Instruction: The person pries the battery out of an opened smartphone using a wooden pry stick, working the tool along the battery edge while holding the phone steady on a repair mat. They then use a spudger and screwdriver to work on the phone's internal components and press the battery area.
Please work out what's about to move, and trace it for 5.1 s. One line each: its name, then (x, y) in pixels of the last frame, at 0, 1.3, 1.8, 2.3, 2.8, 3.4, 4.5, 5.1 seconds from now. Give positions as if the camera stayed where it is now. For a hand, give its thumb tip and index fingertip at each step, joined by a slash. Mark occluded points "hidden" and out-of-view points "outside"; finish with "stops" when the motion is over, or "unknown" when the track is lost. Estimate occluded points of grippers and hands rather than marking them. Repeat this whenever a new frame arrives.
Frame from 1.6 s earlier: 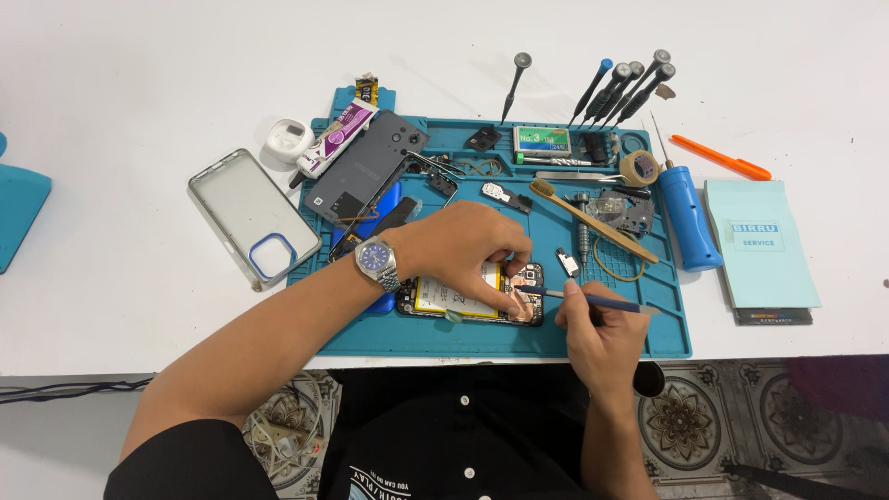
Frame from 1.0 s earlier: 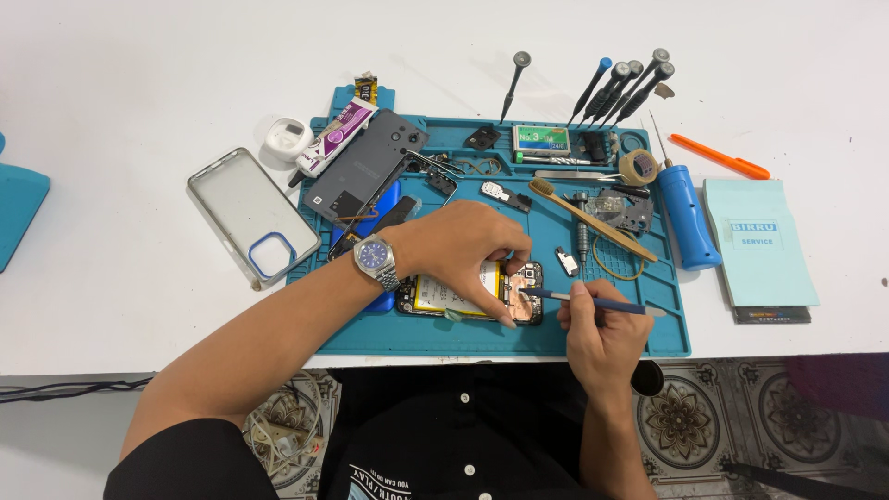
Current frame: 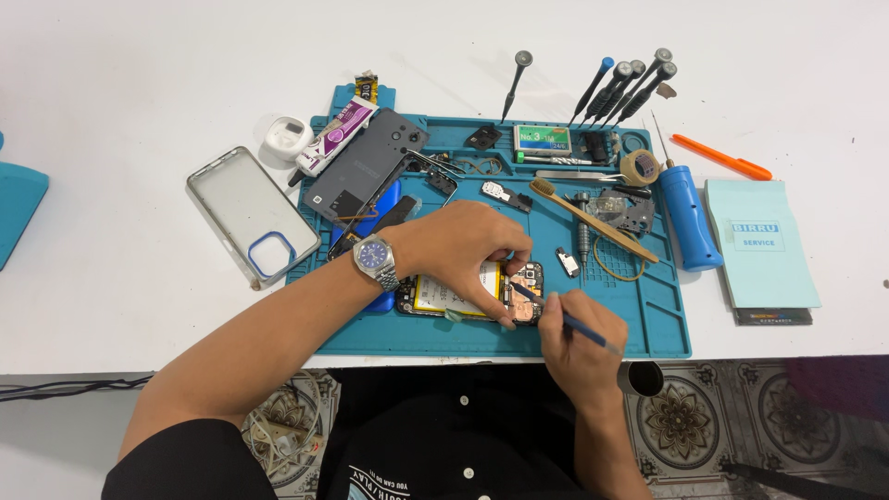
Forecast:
dark blue spudger: (564, 317) (586, 277) (589, 284) (589, 283) (590, 283) (589, 287) (589, 288) (606, 296)
black phone midframe: (378, 236) (378, 236) (378, 236) (378, 236) (378, 236) (378, 236) (378, 236) (364, 219)
left hand: (504, 330)/(496, 272) (519, 311)/(516, 276) (513, 313)/(506, 271) (514, 318)/(506, 274) (514, 319)/(505, 276) (515, 324)/(508, 274) (516, 331)/(507, 257) (518, 306)/(495, 253)
right hand: (550, 294)/(557, 317) (564, 272)/(627, 243) (543, 274)/(546, 271) (532, 276)/(542, 283) (535, 275)/(546, 281) (534, 279)/(542, 281) (531, 283)/(537, 283) (549, 282)/(555, 276)

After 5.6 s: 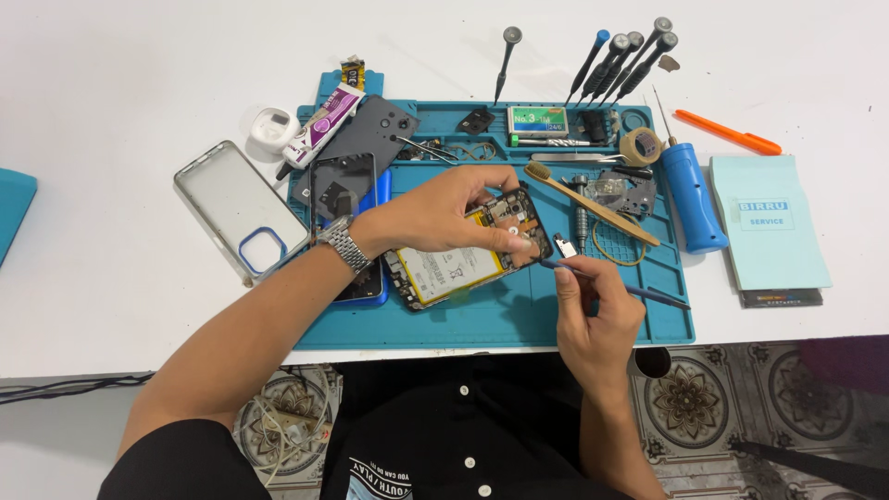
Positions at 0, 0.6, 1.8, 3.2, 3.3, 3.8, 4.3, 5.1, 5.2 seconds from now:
opened smartphone with yellow-edged battery: (467, 250) (471, 238) (461, 288) stops
dark blue spudger: (614, 285) (585, 309) (584, 288) (595, 279) (596, 279) (594, 272) (597, 272) (593, 282) (592, 283)
left hand: (522, 250)/(510, 221) (513, 173)/(534, 187) (544, 236)/(526, 301) (505, 267)/(540, 280) (511, 269)/(539, 283) (515, 272)/(546, 272) (520, 281)/(545, 280) (516, 294)/(543, 286) (516, 296)/(544, 285)
right hand: (560, 267)/(567, 263) (593, 347)/(561, 307) (561, 284)/(543, 268) (572, 276)/(553, 271) (573, 276)/(554, 273) (573, 267)/(550, 271) (579, 265)/(559, 276) (575, 276)/(558, 278) (572, 278)/(555, 280)

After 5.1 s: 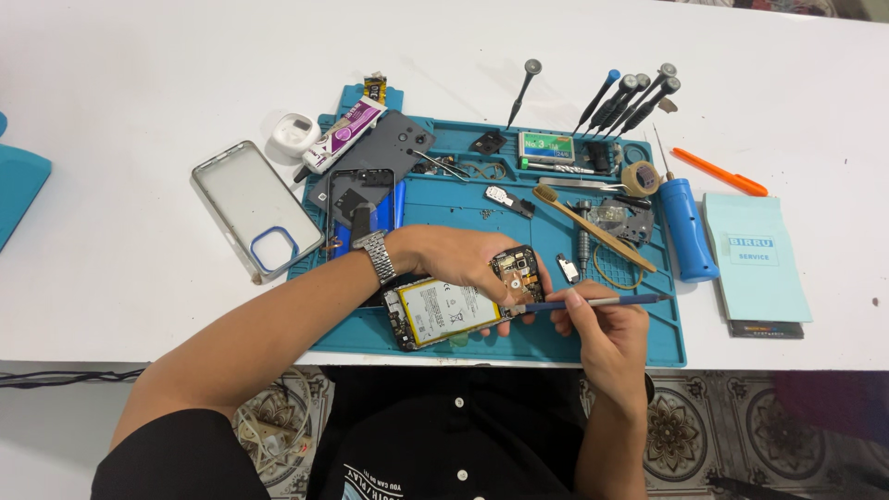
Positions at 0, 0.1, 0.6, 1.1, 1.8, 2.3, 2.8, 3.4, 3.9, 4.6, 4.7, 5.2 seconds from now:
dark blue spudger: (589, 303) (588, 304) (594, 306) (598, 309) (597, 304) (581, 301) (589, 305) (585, 306) (585, 308) (589, 309) (591, 308) (612, 304)
left hand: (516, 309)/(541, 304) (515, 311)/(542, 303) (515, 313)/(537, 298) (523, 312)/(538, 300) (533, 307)/(538, 304) (534, 306)/(538, 303) (525, 308)/(541, 301) (518, 316)/(542, 300) (520, 316)/(539, 301) (528, 308)/(539, 302) (531, 301)/(537, 306) (524, 314)/(541, 299)
right hand: (571, 296)/(555, 297) (568, 297)/(552, 299) (569, 299)/(553, 300) (568, 301)/(553, 301) (568, 299)/(550, 301) (560, 293)/(546, 314) (567, 296)/(553, 315) (564, 298)/(552, 314) (563, 300)/(551, 316) (571, 299)/(556, 314) (574, 298)/(556, 311) (615, 292)/(578, 303)

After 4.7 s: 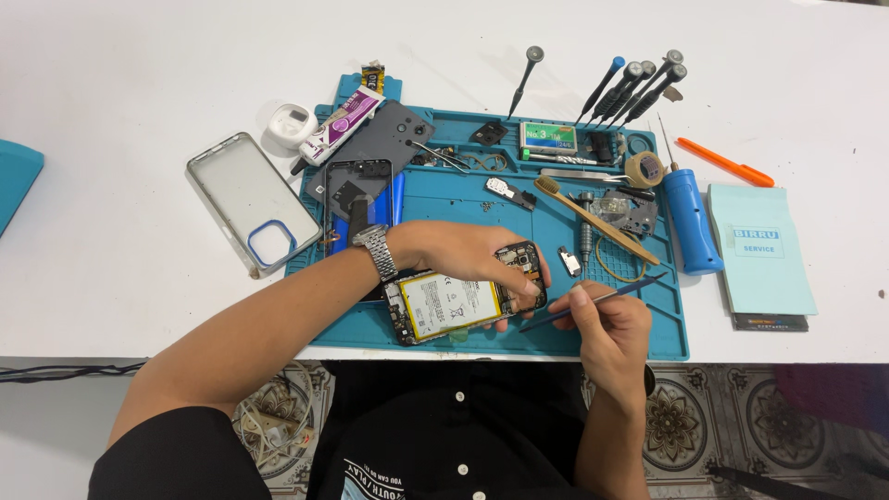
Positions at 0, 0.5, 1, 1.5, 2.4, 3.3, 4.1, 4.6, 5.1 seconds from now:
dark blue spudger: (593, 301) (614, 297) (676, 268) (663, 260) (618, 320) (627, 297) (627, 298) (635, 298) (624, 301)
wooden toothbrush: (597, 221) (597, 221) (597, 221) (603, 220) (556, 295) (567, 287) (582, 280) (584, 278) (571, 284)
left hand: (532, 295)/(538, 299) (525, 308)/(542, 293) (528, 292)/(545, 288) (524, 306)/(544, 288) (540, 223)/(552, 286) (546, 231)/(546, 291) (542, 239)/(544, 284) (540, 240)/(539, 290) (543, 239)/(538, 291)
right hand: (576, 291)/(558, 305) (617, 285)/(580, 296) (657, 255)/(658, 237) (632, 246)/(631, 240) (575, 283)/(602, 290) (597, 265)/(611, 287) (604, 260)/(620, 293) (615, 253)/(624, 291) (608, 260)/(615, 293)

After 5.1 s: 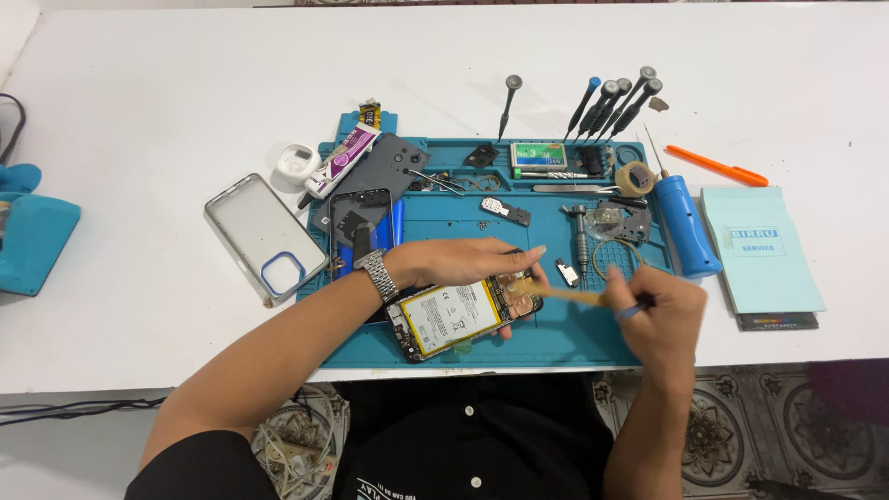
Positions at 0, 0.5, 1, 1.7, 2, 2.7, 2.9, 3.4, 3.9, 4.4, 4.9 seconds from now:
opened smartphone with yellow-edged battery: (463, 312) (460, 313) (461, 312) (463, 312) (465, 307) (461, 308) (460, 306) (446, 303) stops
dark blue spudger: (632, 310) (628, 310) (635, 303) (630, 305) (621, 308) (591, 291) (581, 272) (556, 264) (567, 270) (574, 290) (553, 300)
wooden toothbrush: (576, 296) (572, 299) (583, 290) (577, 293) (570, 299) (551, 281) (544, 273) (522, 270) (519, 271) (529, 282) (507, 301)
left hand: (541, 253)/(543, 304) (536, 252)/(538, 302) (535, 255)/(539, 303) (533, 250)/(540, 297) (522, 224)/(540, 294) (525, 230)/(539, 296) (517, 228)/(536, 288) (507, 229)/(525, 282) (479, 197)/(525, 277) (486, 214)/(522, 287) (505, 232)/(524, 295)
right hand: (612, 269)/(622, 301) (604, 273)/(620, 304) (613, 263)/(623, 298) (607, 267)/(623, 299) (597, 272)/(615, 303) (576, 257)/(588, 287) (571, 247)/(586, 280) (543, 260)/(568, 285) (550, 258)/(579, 289) (568, 263)/(586, 292) (551, 275)/(575, 298)

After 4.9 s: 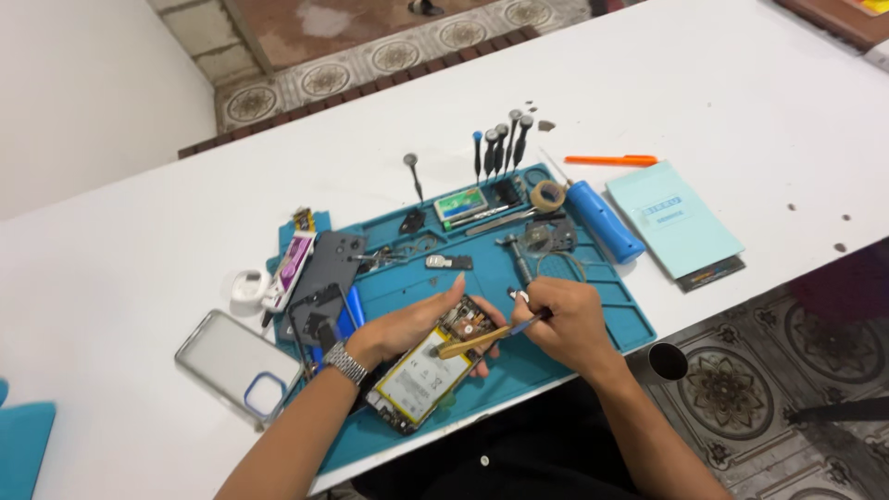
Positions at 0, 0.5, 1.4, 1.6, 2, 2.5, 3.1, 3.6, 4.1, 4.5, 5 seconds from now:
opened smartphone with yellow-edged battery: (433, 364) (442, 363) (465, 324) (475, 333) (486, 341) (488, 327) (474, 310) stops
dark blue spudger: (528, 322) (543, 302) (541, 320) (560, 297) (557, 309) (570, 294) hidden hidden hidden hidden hidden
wooden toothbrush: (488, 337) (505, 318) (516, 334) (530, 316) (537, 328) (541, 312) (508, 318) (522, 283) (521, 296) (512, 319) (507, 332)
black phone midframe: (326, 337) (326, 337) (326, 337) (326, 337) (305, 352) stops
left hand: (460, 278)/(501, 326) (472, 272)/(507, 320) (490, 330)/(506, 256) (505, 377)/(514, 253) (511, 410)/(525, 267) (506, 380)/(511, 246) (462, 293)/(515, 289) (449, 269)/(511, 273) (454, 266)/(519, 287) (461, 264)/(517, 285) (466, 263)/(523, 284)
right hand: (518, 300)/(546, 313) (530, 291)/(550, 305) (527, 327)/(550, 325) (533, 313)/(552, 308) (533, 331)/(553, 316) (542, 313)/(569, 310) (516, 314)/(556, 318) (525, 285)/(554, 302) (521, 299)/(556, 312) (518, 316)/(545, 320) (515, 331)/(542, 329)

